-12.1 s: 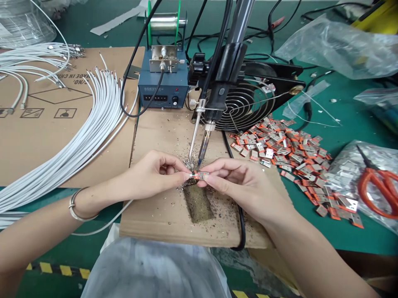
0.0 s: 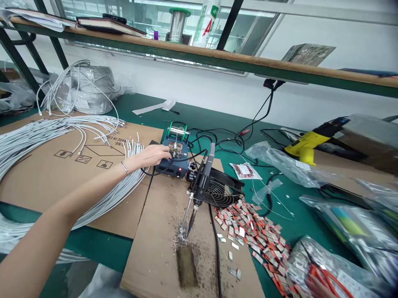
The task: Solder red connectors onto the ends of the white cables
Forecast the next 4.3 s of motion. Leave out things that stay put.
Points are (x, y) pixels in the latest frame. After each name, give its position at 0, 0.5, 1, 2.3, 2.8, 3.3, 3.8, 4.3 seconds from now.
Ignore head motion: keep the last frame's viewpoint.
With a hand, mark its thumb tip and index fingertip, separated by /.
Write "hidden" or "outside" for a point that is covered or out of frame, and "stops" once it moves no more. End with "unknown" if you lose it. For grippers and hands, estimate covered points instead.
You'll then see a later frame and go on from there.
black solder feed tube: (152, 160) (152, 156) (160, 135) (169, 142) (175, 140) (180, 138) (180, 139) (177, 140)
left hand: (161, 155)/(167, 160) (161, 153)/(166, 157) (158, 135)/(162, 140) (210, 159)/(196, 163) (210, 156)/(199, 164) (208, 153)/(197, 161) (210, 159)/(197, 164) (213, 160)/(202, 165)

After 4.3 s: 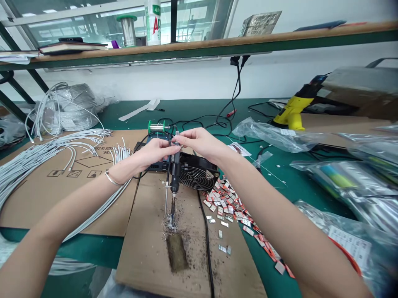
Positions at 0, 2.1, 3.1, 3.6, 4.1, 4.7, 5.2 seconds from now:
black solder feed tube: (152, 137) (140, 137) (133, 145) (147, 136) stops
left hand: (181, 148)/(173, 155) (178, 145)/(169, 151) (134, 140)/(134, 147) (157, 125)/(158, 125) (161, 126)/(160, 129) (162, 126)/(161, 129) unknown
right hand: (171, 138)/(173, 147) (168, 151)/(177, 158) (189, 145)/(188, 146) (174, 131)/(176, 127) (172, 151)/(175, 149) (167, 153)/(170, 148) (168, 151)/(171, 148)

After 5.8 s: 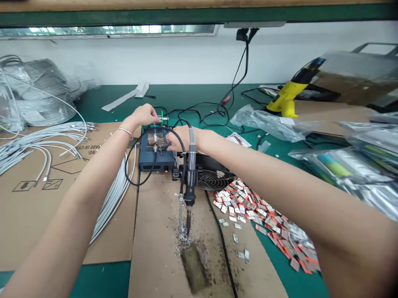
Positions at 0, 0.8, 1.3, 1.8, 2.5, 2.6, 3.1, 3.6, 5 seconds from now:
left hand: (159, 122)/(155, 123) (156, 123)/(156, 125) (155, 125)/(156, 125) (159, 126)/(157, 124) (157, 129)/(154, 127) (158, 129)/(154, 128) (155, 129)/(154, 129) (157, 131)/(154, 132) (157, 132)/(153, 134)

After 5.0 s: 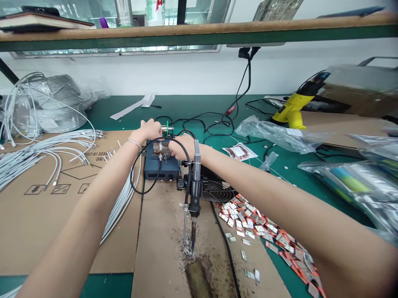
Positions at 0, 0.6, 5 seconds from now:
left hand: (163, 141)/(159, 142) (162, 141)/(158, 142) (105, 227)/(96, 231)
right hand: (174, 152)/(172, 152) (173, 154)/(172, 155) (235, 294)/(235, 297)

